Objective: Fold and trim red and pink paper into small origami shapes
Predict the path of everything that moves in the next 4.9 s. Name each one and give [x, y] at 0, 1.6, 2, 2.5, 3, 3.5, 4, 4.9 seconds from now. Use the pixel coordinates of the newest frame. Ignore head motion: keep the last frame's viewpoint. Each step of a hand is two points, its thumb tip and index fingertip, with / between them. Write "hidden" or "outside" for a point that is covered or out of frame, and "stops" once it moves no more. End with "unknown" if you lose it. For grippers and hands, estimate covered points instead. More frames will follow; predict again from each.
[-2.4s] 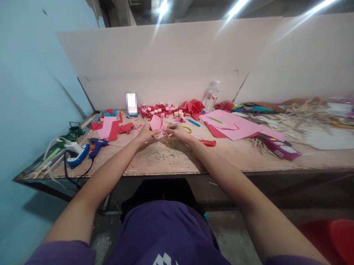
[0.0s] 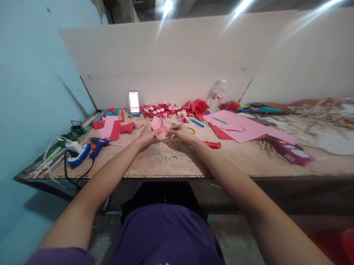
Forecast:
folded pink origami paper: [159, 127] [160, 126] [157, 125] [161, 129] [164, 141] [165, 142] stops
left hand: [164, 130]/[159, 132] [164, 129]/[162, 131] [164, 126]/[160, 126] [153, 115]/[155, 116] [165, 134]/[164, 136] stops

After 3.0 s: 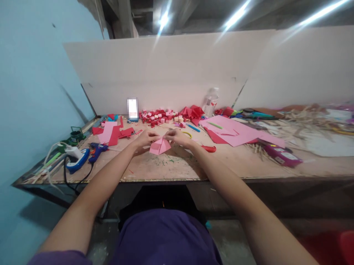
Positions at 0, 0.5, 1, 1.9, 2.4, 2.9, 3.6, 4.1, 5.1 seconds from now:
folded pink origami paper: [160, 146] [162, 147] [162, 147] [162, 148] [162, 147] [163, 146] [163, 143] [165, 140] [170, 137]
left hand: [162, 139]/[160, 141] [164, 138]/[161, 140] [164, 139]/[162, 140] [164, 139]/[162, 141] [163, 140]/[160, 141] [164, 137]/[162, 141] [165, 134]/[159, 141] [162, 132]/[161, 137] [164, 136]/[158, 141]
right hand: [163, 139]/[165, 142] [163, 138]/[164, 141] [163, 137]/[164, 140] [163, 137]/[164, 140] [163, 137]/[164, 139] [164, 134]/[165, 137] [167, 132]/[168, 135] [167, 130]/[169, 133] [172, 127]/[176, 131]

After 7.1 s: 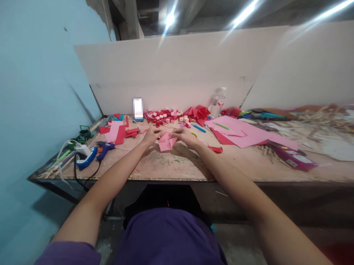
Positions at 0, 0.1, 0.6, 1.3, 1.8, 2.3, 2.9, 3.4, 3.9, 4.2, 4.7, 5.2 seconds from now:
left hand: [168, 131]/[167, 133] [169, 132]/[167, 134] [168, 133]/[166, 135] [168, 132]/[166, 134] [167, 133]/[165, 136] [167, 137]/[163, 139] [167, 138]/[161, 142] [170, 139]/[161, 142] [169, 139]/[163, 142] [168, 139]/[161, 142] [166, 142]/[162, 144] [165, 136]/[164, 138]

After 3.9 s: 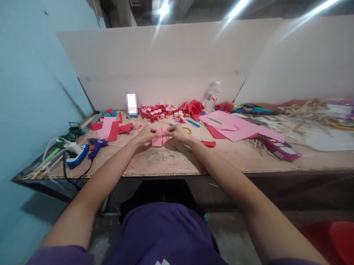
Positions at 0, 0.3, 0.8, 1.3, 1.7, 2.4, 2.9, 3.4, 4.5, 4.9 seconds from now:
folded pink origami paper: [160, 138] [160, 138] [161, 140] [160, 133] [159, 132] [162, 131] [166, 125] [165, 123] [162, 118] [165, 119]
left hand: [164, 134]/[158, 138] [163, 135]/[155, 137] [161, 138]/[157, 140] [159, 131]/[158, 133] [159, 130]/[160, 130] [163, 128]/[161, 128] [159, 133]/[162, 126] [164, 131]/[162, 126] [162, 125]/[161, 127] [160, 123]/[160, 122]
right hand: [161, 134]/[170, 137] [161, 134]/[170, 137] [164, 131]/[166, 133] [165, 128]/[168, 132] [164, 131]/[166, 135] [164, 131]/[169, 134] [166, 127]/[171, 128] [166, 127]/[172, 127] [165, 126]/[165, 124] [167, 123]/[168, 125]

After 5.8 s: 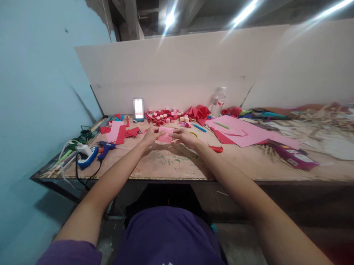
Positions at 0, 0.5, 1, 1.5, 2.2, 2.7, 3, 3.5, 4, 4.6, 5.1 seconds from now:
folded pink origami paper: [165, 135] [166, 136] [165, 135] [164, 136] [163, 133] [161, 130] [161, 129] [165, 130] [166, 132] stops
left hand: [168, 131]/[166, 132] [168, 135]/[163, 137] [166, 135]/[164, 137] [165, 135]/[164, 138] [165, 132]/[161, 134] [164, 128]/[159, 132] [163, 127]/[158, 131] [165, 129]/[163, 128] [167, 132]/[166, 130] [168, 133]/[161, 136] [167, 134]/[163, 137]

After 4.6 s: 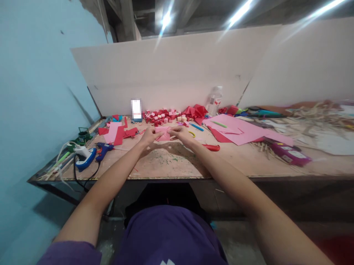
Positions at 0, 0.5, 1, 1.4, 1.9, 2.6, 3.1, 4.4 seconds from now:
left hand: [165, 133]/[159, 136] [165, 134]/[161, 136] [164, 134]/[161, 135] [165, 134]/[158, 137] [163, 131]/[158, 135] [161, 128]/[156, 133] [166, 132]/[164, 133] [166, 130]/[163, 130]

